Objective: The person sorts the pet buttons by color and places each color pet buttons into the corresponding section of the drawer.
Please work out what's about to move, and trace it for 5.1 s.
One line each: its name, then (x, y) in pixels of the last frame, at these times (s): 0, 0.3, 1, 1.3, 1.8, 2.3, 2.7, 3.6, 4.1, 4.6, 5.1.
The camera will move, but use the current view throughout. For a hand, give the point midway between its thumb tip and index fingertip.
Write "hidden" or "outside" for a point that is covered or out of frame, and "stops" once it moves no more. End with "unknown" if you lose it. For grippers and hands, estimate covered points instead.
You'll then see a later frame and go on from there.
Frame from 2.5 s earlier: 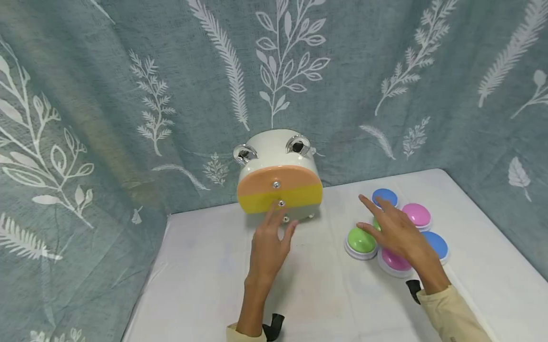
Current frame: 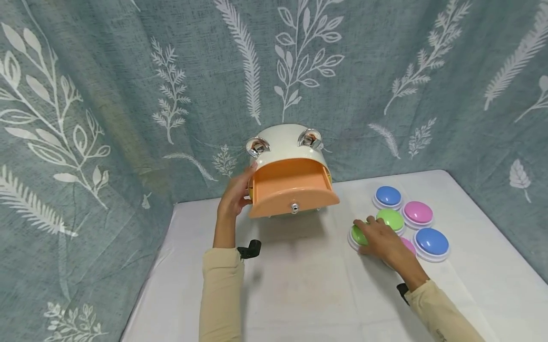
green pet button: (360, 236) (360, 235) (349, 175) (288, 171) (265, 187) (266, 190) (272, 190) stops
green pet button: (391, 220) (391, 220) (391, 220) (391, 220) (391, 220) (391, 220) (391, 220) (384, 220) (384, 219) (375, 195) (342, 170)
left hand: (246, 168) (241, 164) (243, 153) stops
right hand: (342, 236) (342, 235) (329, 174) (273, 167) (251, 190) (254, 190) (290, 164) (366, 219) (366, 217) (358, 193) (324, 169)

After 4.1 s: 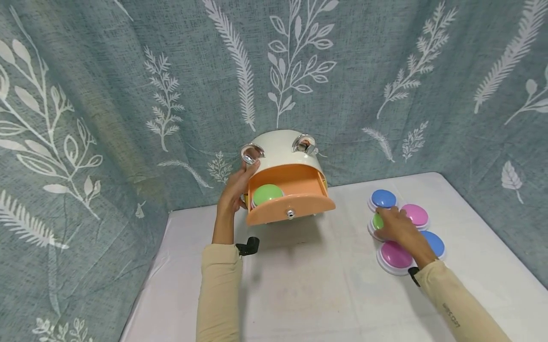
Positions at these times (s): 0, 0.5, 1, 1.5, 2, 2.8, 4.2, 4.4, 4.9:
orange drawer: (290, 198) (290, 198) (290, 198) (290, 198) (290, 198) (289, 200) (283, 177) stops
green pet button: (380, 222) (370, 199) (336, 173) (300, 183) (302, 188) (304, 187) hidden hidden hidden
left hand: (240, 160) (240, 160) (241, 160) (241, 159) (240, 160) (241, 160) (244, 164) (245, 164) (246, 170)
right hand: (362, 221) (353, 197) (318, 173) (286, 182) (288, 184) (273, 212) (269, 182) (271, 182) (278, 197)

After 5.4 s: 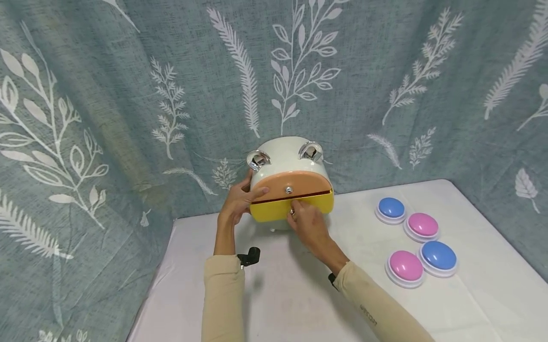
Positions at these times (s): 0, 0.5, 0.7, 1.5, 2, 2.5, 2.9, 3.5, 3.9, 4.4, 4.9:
yellow drawer: (291, 207) (293, 214) (293, 216) (295, 222) stops
blue pet button: (391, 209) (391, 209) (391, 209) (391, 209) (383, 208) (381, 207) (370, 184) (297, 203) (271, 214) (270, 221) (274, 220)
right hand: (279, 210) (282, 226) (281, 229) (337, 190) (370, 207) (366, 204) (353, 183) (284, 202) (257, 212) (258, 219) (331, 205)

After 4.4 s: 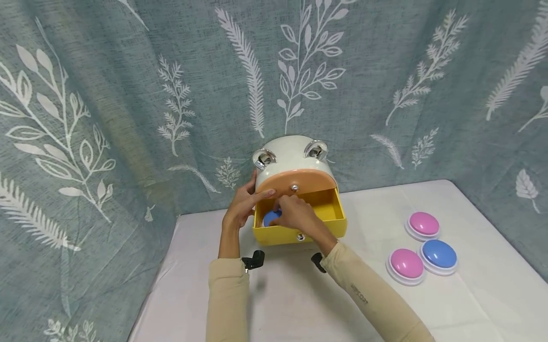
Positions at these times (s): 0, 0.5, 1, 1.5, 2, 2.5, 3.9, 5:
yellow drawer: (299, 223) (299, 223) (299, 223) (299, 223) (299, 223) (299, 223) (299, 221) (297, 203)
blue pet button: (439, 256) (439, 256) (436, 251) (433, 248) (386, 213) (319, 202) (322, 213) hidden
right hand: (262, 218) (335, 204) unknown

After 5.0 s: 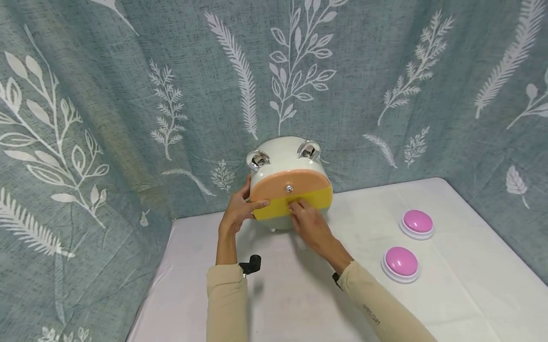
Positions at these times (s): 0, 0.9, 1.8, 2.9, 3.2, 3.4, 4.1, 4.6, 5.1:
gray-green drawer: (284, 224) (295, 228) (296, 240) stops
pink pet button: (401, 263) (401, 263) (401, 263) (367, 234) (325, 222) (299, 224) (279, 229) (290, 231) (290, 228)
right hand: (280, 210) (282, 241) (344, 243) (346, 233) (312, 222) (285, 225) (268, 232) (286, 223) (368, 201)

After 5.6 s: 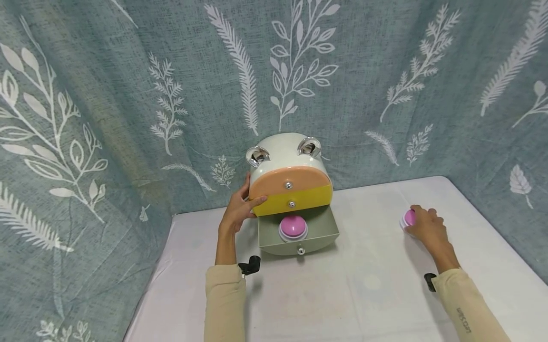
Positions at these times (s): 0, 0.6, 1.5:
pink pet button: (411, 219) (371, 210) (303, 229)
right hand: (397, 217) (353, 210) (293, 220)

